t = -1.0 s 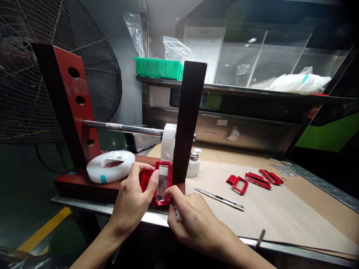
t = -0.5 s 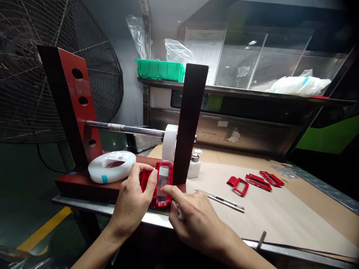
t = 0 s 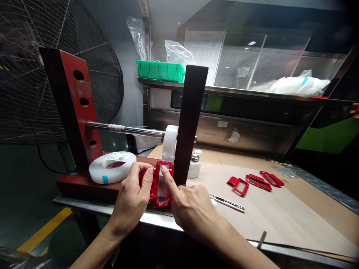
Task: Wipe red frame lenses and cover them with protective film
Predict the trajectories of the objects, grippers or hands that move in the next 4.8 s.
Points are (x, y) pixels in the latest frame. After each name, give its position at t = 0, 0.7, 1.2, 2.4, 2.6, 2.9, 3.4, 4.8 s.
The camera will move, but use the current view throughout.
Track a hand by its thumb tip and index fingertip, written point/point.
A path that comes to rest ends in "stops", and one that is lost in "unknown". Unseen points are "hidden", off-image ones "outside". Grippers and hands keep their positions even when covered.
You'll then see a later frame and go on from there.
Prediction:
red plastic frame with clear lens: (163, 184) (163, 185) (164, 184) (158, 186) (158, 187) (157, 189) (161, 195) (178, 210)
slim metal utility knife: (220, 200) (220, 200) (220, 199) (190, 168) (190, 168) (194, 171) (214, 198) (218, 199)
left hand: (155, 168)/(153, 171) (155, 167)/(154, 167) (162, 168)/(156, 173) (162, 168)/(151, 177) (161, 168)/(151, 177) (160, 170)/(149, 178) (159, 166)/(155, 184) (171, 177)/(172, 195)
right hand: (178, 199)/(165, 168) (181, 197)/(172, 168) (221, 197)/(222, 201) (194, 169)/(188, 168) (192, 169)/(185, 168) (199, 172)/(191, 172) (215, 198)/(213, 197) (191, 228)/(173, 220)

